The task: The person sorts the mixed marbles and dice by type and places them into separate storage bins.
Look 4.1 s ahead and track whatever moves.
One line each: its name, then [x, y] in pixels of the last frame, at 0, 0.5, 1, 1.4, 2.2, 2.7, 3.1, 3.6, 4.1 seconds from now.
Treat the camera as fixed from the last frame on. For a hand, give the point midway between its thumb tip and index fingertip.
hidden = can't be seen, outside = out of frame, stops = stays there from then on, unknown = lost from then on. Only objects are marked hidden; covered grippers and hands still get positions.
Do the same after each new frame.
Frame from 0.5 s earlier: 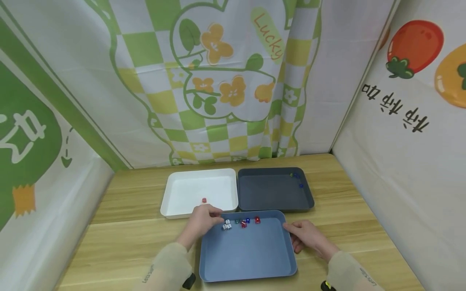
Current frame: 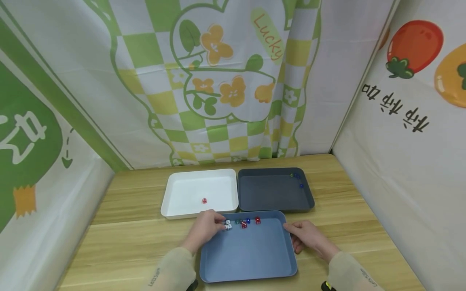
white die: [226, 226] [225, 227] [225, 227] [226, 225] [221, 204] [217, 195] [215, 195] [212, 197] [210, 199]
left hand: [220, 223] [220, 227] [219, 228] [220, 224] [216, 204] [212, 195] [210, 194] [207, 198] [205, 199]

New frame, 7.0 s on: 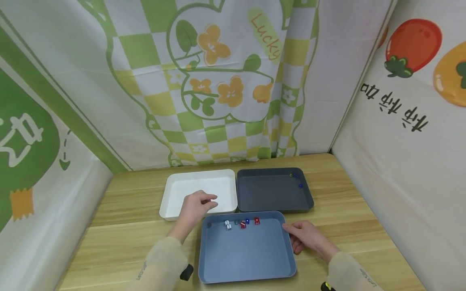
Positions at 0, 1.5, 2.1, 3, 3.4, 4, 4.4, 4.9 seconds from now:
left hand: [212, 200] [221, 223] [221, 225] stops

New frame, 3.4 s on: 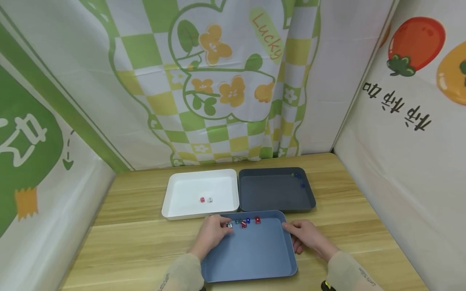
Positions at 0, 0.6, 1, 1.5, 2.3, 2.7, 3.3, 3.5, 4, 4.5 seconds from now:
white die: [230, 226] [230, 225] [230, 226] [229, 228] [229, 228] [229, 225] [214, 212] [207, 205] [199, 197] [192, 193]
left hand: [226, 225] [224, 225] [225, 225] [224, 227] [224, 228] [223, 225] [209, 211] [202, 205] [194, 196] [187, 193]

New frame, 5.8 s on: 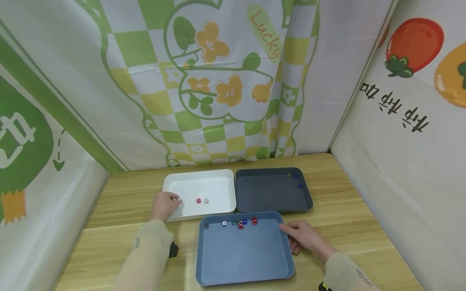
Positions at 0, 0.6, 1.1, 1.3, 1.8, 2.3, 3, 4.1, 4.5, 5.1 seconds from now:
left hand: [175, 200] [178, 200] [179, 201] [179, 201] [179, 203] [179, 201] [188, 193] [214, 207] [220, 213] [225, 218]

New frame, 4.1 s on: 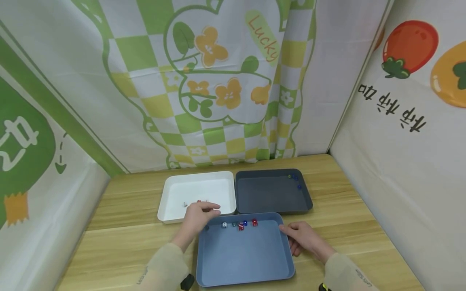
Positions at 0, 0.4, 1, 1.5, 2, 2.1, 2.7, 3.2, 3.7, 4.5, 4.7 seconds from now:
left hand: [214, 208] [220, 214] [225, 220] [225, 220] [223, 222] [223, 222] [226, 223] [221, 225] stops

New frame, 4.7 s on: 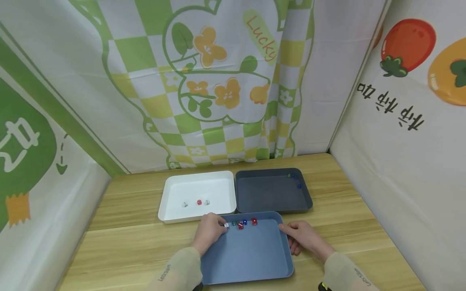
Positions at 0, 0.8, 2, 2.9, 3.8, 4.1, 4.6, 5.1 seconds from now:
white die: [226, 225] [217, 210] [198, 198] [194, 201] stops
left hand: [220, 226] [213, 211] [194, 198] [189, 201] stops

